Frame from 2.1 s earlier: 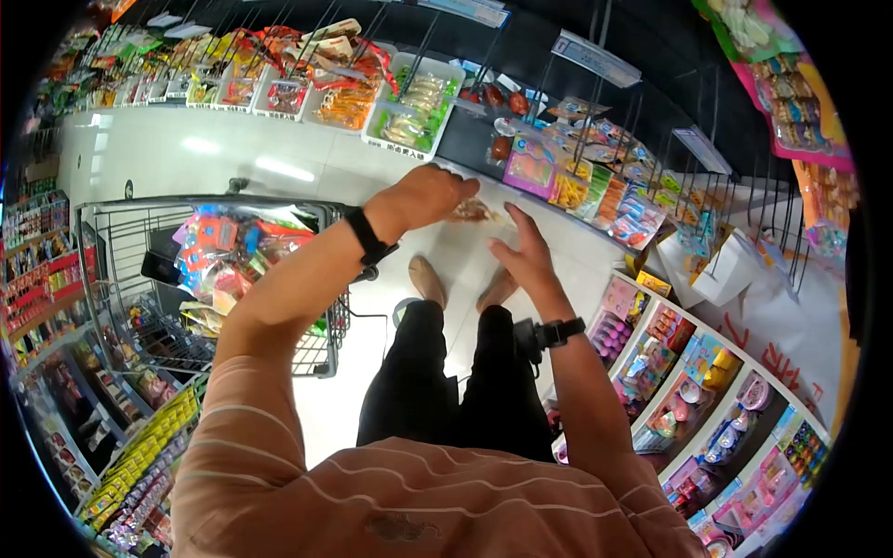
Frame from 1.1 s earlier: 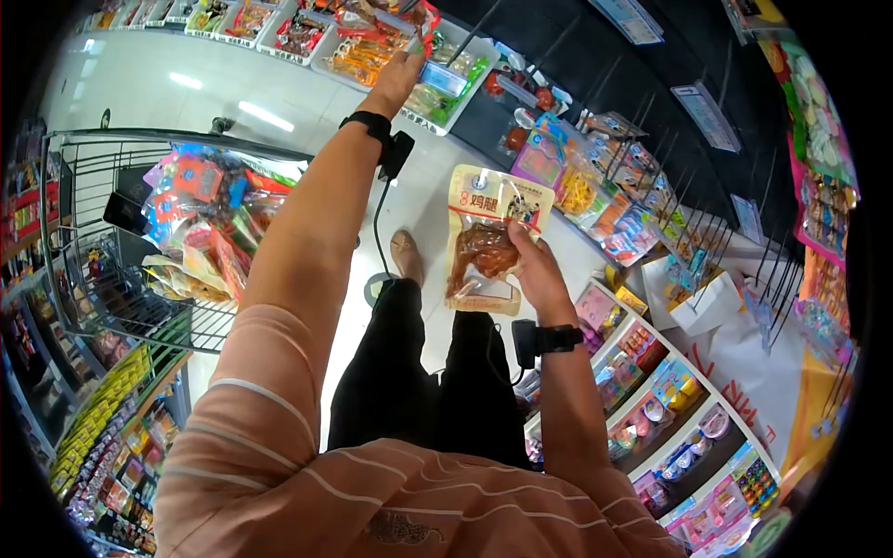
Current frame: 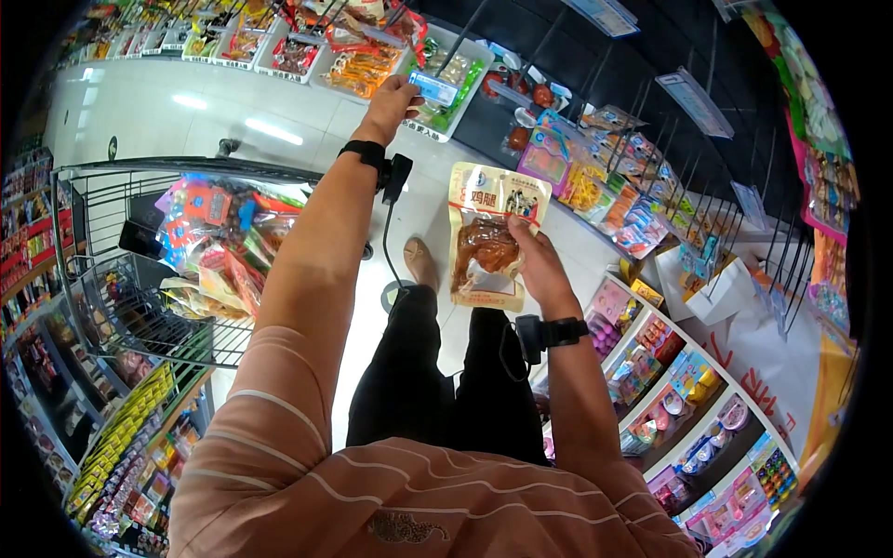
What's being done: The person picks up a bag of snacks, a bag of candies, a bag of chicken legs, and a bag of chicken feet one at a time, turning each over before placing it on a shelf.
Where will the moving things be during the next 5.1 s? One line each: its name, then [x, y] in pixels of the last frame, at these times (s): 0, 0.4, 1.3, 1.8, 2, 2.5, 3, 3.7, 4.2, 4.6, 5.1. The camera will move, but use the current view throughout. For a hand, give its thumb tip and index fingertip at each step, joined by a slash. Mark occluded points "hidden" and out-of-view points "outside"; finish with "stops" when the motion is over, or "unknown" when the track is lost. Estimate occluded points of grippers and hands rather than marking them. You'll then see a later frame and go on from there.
beige chicken leg packet: [493, 237] [496, 237] [503, 249] [507, 251] [506, 253] [512, 252] [502, 243] [457, 232] [481, 234] [474, 231] [451, 155]
left hand: [417, 87]/[417, 82] [418, 87]/[418, 86] [418, 91]/[420, 89] [417, 90]/[419, 86] [415, 92]/[415, 87] [414, 92]/[411, 89] [464, 217]/[478, 219] [414, 221]/[427, 215] [485, 300]/[490, 272] [431, 254]/[428, 228] [434, 196]/[431, 177]
right hand: [519, 219]/[500, 223] [524, 220]/[503, 221] [532, 238]/[511, 230] [534, 243]/[514, 233] [536, 246]/[518, 237] [539, 246]/[522, 234] [535, 225]/[512, 219] [521, 239]/[512, 221] [531, 207]/[488, 195] [518, 203]/[476, 195] [434, 217]/[448, 182]

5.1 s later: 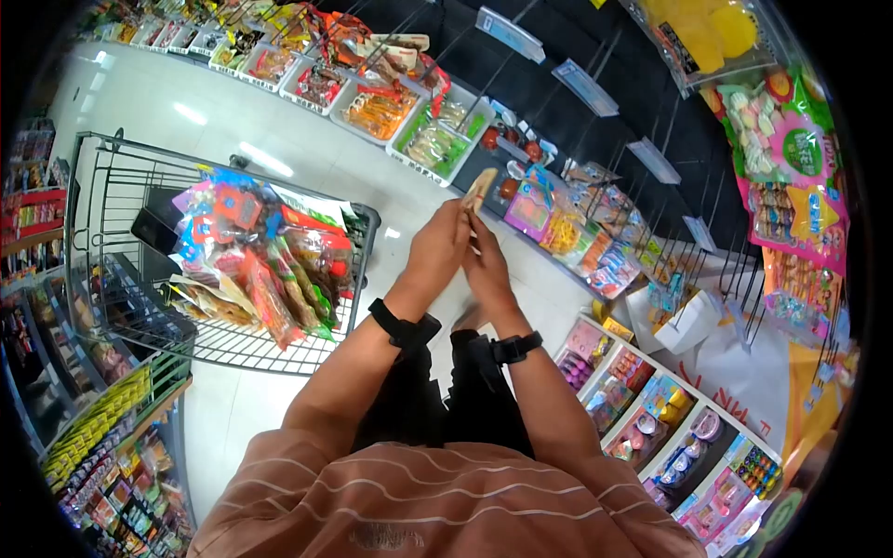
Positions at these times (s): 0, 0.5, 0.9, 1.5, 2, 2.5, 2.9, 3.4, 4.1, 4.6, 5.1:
beige chicken leg packet: [477, 193] [456, 209] [479, 196] [468, 150] [465, 136] [460, 129] [458, 123] [456, 112] [438, 97] stops
left hand: [466, 220]/[462, 208] [435, 181]/[439, 191] [437, 172]/[427, 174] [443, 144]/[429, 134] [444, 135]/[428, 122] [443, 134]/[429, 124] [429, 116]/[419, 114] [400, 89]/[404, 74] [397, 78]/[402, 86] stops
right hand: [458, 240]/[469, 214] [491, 204]/[488, 213] [491, 192]/[489, 198] [485, 165]/[479, 166] [481, 145]/[475, 146] [480, 139]/[473, 139] [477, 134]/[472, 135] [475, 124]/[474, 128] [475, 144]/[466, 158] [454, 83]/[458, 86] [441, 82]/[444, 83]

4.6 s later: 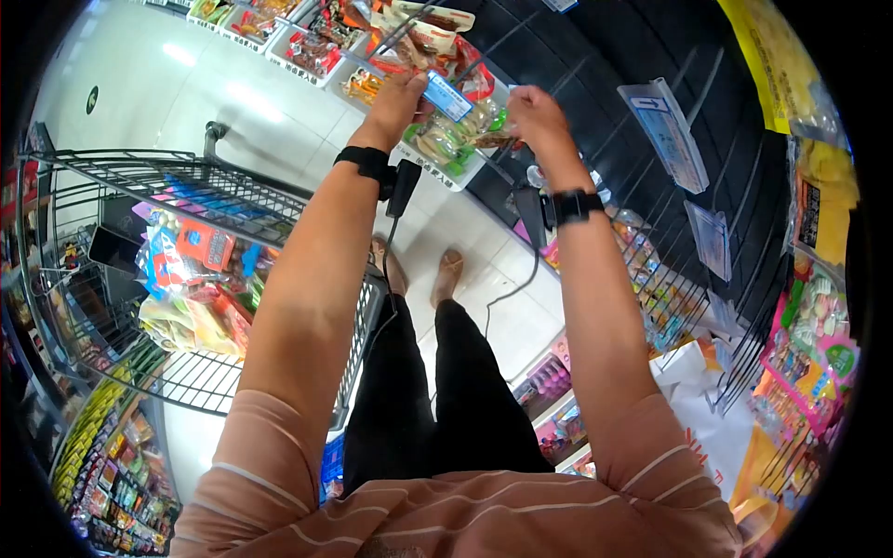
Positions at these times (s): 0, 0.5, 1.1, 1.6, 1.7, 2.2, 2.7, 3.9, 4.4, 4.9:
red-bordered meat snack packet: [476, 77] [472, 69] [449, 113] [446, 122] [445, 122] [438, 125] [423, 164] [413, 159] stops
left hand: [426, 76]/[435, 87] [422, 80]/[429, 92] [412, 75]/[426, 83] [414, 96]/[416, 86] [414, 102]/[415, 86] [421, 109]/[411, 107] [408, 112]/[399, 113] [382, 108]/[393, 115] stops
right hand: [508, 99]/[510, 100] [483, 82]/[485, 81] [463, 97]/[465, 98] [464, 124]/[464, 122] [464, 123]/[465, 123] [467, 123]/[462, 114] [477, 110]/[466, 97] [427, 196]/[426, 183] [436, 194]/[427, 188] [445, 190]/[432, 188]

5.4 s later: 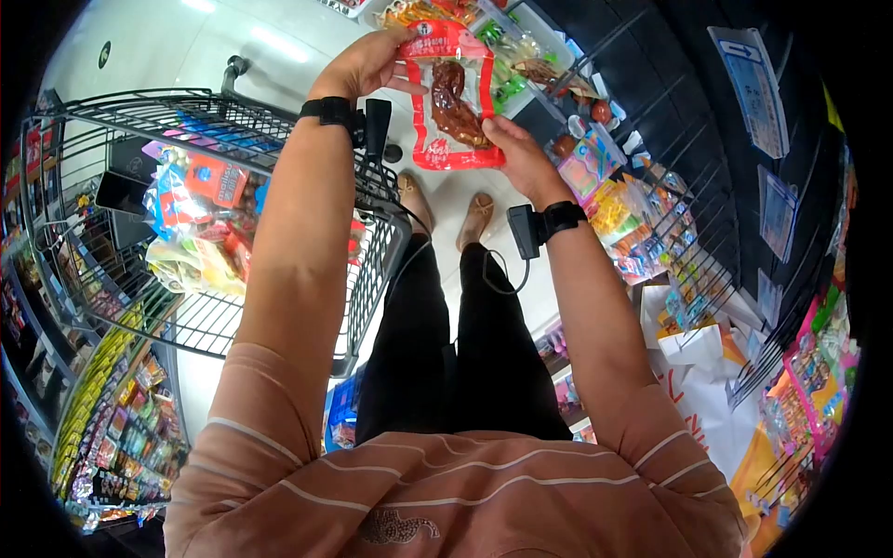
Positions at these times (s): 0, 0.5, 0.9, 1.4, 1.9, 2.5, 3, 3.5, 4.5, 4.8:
red-bordered meat snack packet: [452, 96] [452, 100] [453, 102] [452, 101] [453, 82] [455, 68] [472, 66] [479, 71] [476, 48] [477, 38]
left hand: [416, 32]/[429, 43] [418, 33]/[428, 44] [416, 30]/[429, 42] [420, 32]/[430, 45] [422, 37]/[432, 50] [439, 34]/[438, 42] [458, 31]/[454, 45] [445, 20]/[451, 35] [448, 15]/[451, 30] [454, 17]/[454, 32]
right hand: [489, 120]/[474, 118] [491, 119]/[476, 119] [492, 121]/[478, 119] [489, 124]/[474, 125] [472, 136]/[465, 133] [521, 70]/[508, 73] [537, 41]/[535, 37] [525, 46]/[522, 46] [521, 54]/[526, 43] [509, 35]/[513, 25]

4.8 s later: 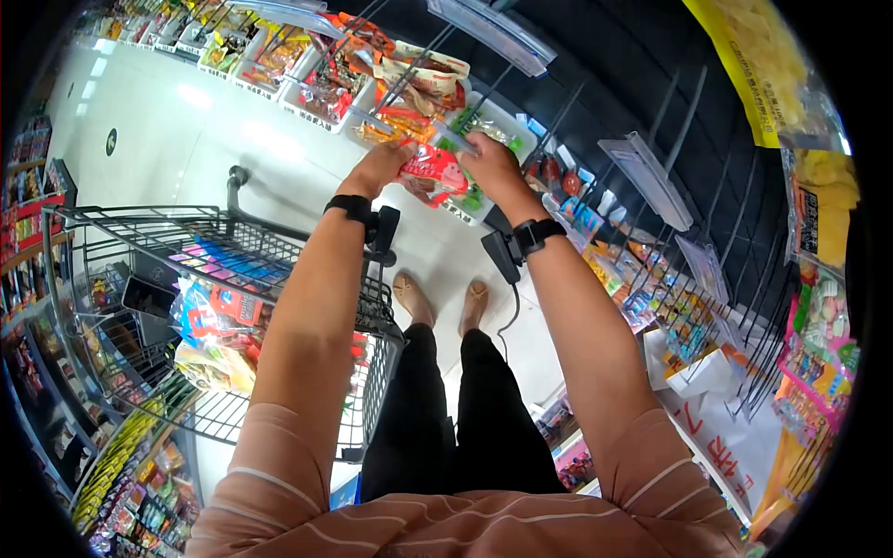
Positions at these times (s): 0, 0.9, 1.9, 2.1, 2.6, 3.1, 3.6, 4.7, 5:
red-bordered meat snack packet: [431, 173] [431, 155] [458, 124] [460, 118] [457, 118] [470, 102] [483, 102] stops
left hand: [415, 143]/[419, 154] [424, 130]/[432, 130] [435, 110]/[442, 119] [433, 112]/[441, 118] [407, 176]/[399, 187] [414, 193]/[410, 194] [420, 142]/[418, 148] [371, 142]/[408, 138] [387, 319]/[408, 301]
right hand: [462, 154]/[466, 140] [468, 152]/[463, 146] [470, 152]/[466, 148] [472, 148]/[470, 141] [478, 124]/[487, 110] [494, 92]/[498, 85] [509, 158]/[517, 157] [523, 225]/[516, 214] [519, 307]/[515, 301]

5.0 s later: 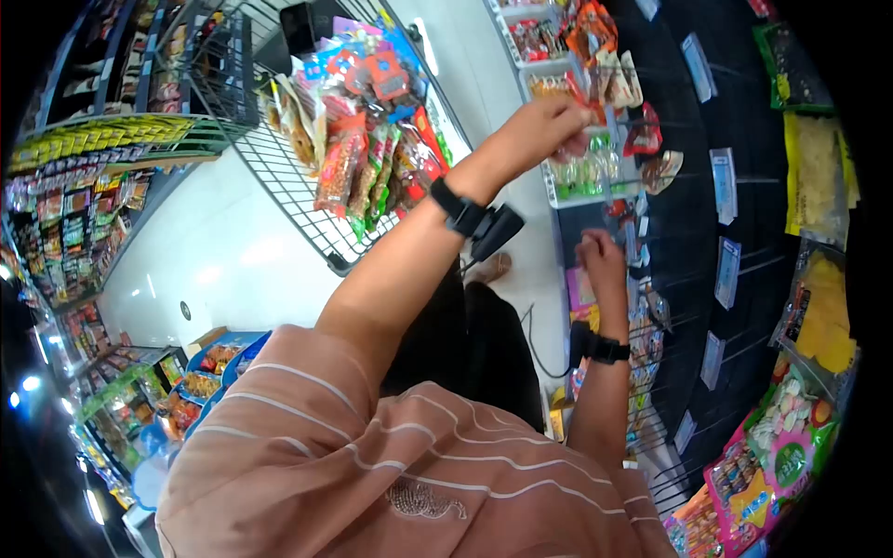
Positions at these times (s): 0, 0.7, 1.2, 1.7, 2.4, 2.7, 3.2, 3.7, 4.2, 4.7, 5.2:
wire shopping cart with snacks: [342, 123] [345, 98] [330, 111] [335, 98] [331, 80] [345, 61] [365, 59] [369, 62] [384, 63] [362, 84] [369, 89]
left hand: [586, 115]/[586, 129] [359, 263]/[352, 239] [326, 293]/[327, 272] [317, 278]/[321, 254] [322, 270]/[328, 251] [254, 166]/[255, 154] [263, 129]/[267, 123] [268, 131]/[276, 129] [282, 127]/[287, 126] [263, 103]/[267, 106] [265, 113]/[277, 110]
right hand: [585, 239]/[583, 237] [566, 308]/[563, 303] [446, 361]/[449, 354] [423, 397]/[428, 388] [442, 403]/[442, 399] [377, 353]/[384, 348] [324, 317]/[336, 314] [324, 304]/[335, 300] [317, 278]/[328, 278] [305, 271]/[316, 270] [296, 255]/[307, 256]

